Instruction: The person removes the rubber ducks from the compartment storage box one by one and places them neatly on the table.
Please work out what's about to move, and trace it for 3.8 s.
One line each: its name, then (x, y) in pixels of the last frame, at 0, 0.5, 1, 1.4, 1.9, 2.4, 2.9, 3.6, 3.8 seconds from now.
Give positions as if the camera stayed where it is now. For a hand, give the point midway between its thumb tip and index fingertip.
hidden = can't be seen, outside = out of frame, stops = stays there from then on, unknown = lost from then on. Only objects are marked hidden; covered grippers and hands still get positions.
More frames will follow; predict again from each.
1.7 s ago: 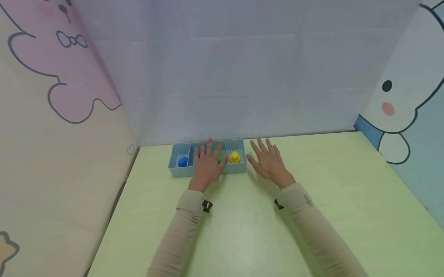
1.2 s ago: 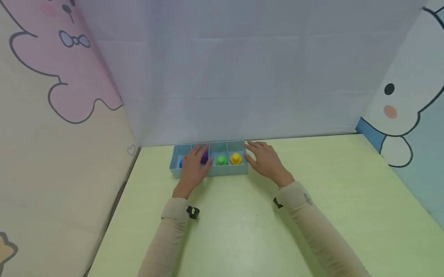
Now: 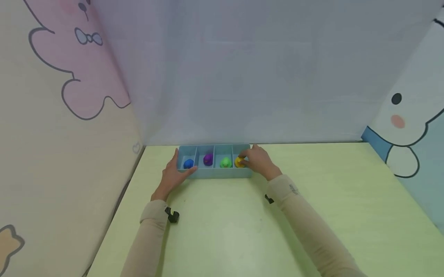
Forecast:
yellow rubber duck: (239, 162) (240, 162) (242, 157) (245, 152) (254, 150) (259, 153) (258, 163) stops
right hand: (239, 161) (239, 160) (241, 156) (243, 151) (253, 149) (258, 153) (257, 161) (251, 152) (244, 152)

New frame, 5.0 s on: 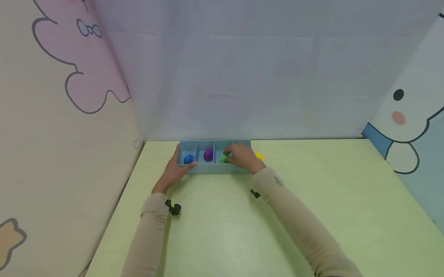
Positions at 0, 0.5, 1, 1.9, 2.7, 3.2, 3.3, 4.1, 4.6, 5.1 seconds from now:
green rubber duck: (225, 158) (226, 157) (227, 157) (226, 150) (242, 147) (252, 146) (254, 146) (268, 149) (270, 154) (270, 156)
right hand: (223, 158) (223, 157) (223, 156) (225, 149) (240, 146) (251, 145) (253, 144) (267, 149) (268, 152) (270, 155)

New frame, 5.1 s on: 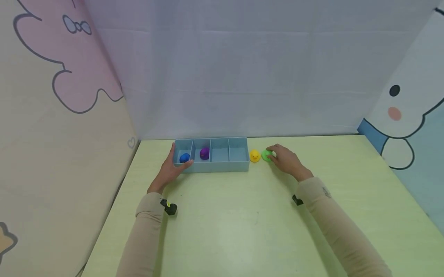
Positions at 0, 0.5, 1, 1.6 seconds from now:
right hand: (266, 153) (266, 150) (259, 147) (245, 146)

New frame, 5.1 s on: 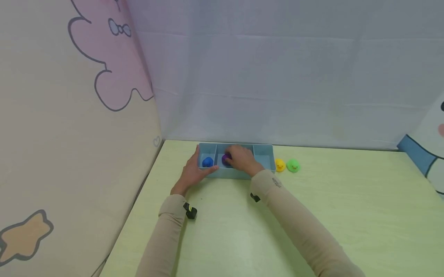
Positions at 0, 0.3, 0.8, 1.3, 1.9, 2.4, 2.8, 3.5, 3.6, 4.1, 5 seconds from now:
purple rubber duck: hidden (226, 159) (226, 155) (232, 152) (249, 152) (260, 152) (271, 153) (284, 154) (286, 154) (294, 156) (308, 161)

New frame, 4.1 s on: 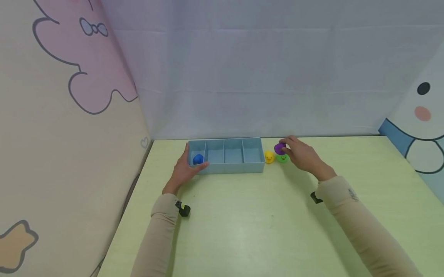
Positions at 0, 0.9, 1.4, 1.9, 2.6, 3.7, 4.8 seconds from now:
purple rubber duck: (280, 148) (295, 153) (295, 156) stops
right hand: (281, 148) (294, 150) (296, 154) (295, 153) (283, 147) (253, 146) (230, 149)

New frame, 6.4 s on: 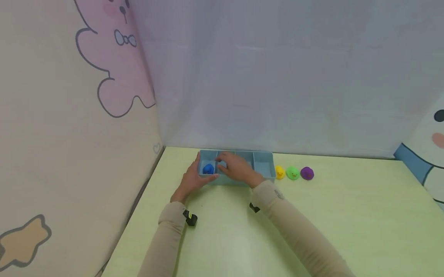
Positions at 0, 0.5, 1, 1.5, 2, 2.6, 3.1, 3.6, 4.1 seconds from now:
blue rubber duck: (208, 168) (208, 168) (208, 168) (207, 169) (207, 168) (206, 163) (212, 160) (225, 161) (237, 162)
right hand: (215, 164) (209, 165) (206, 166) (205, 168) (205, 166) (204, 161) (210, 158) (222, 160) (237, 160)

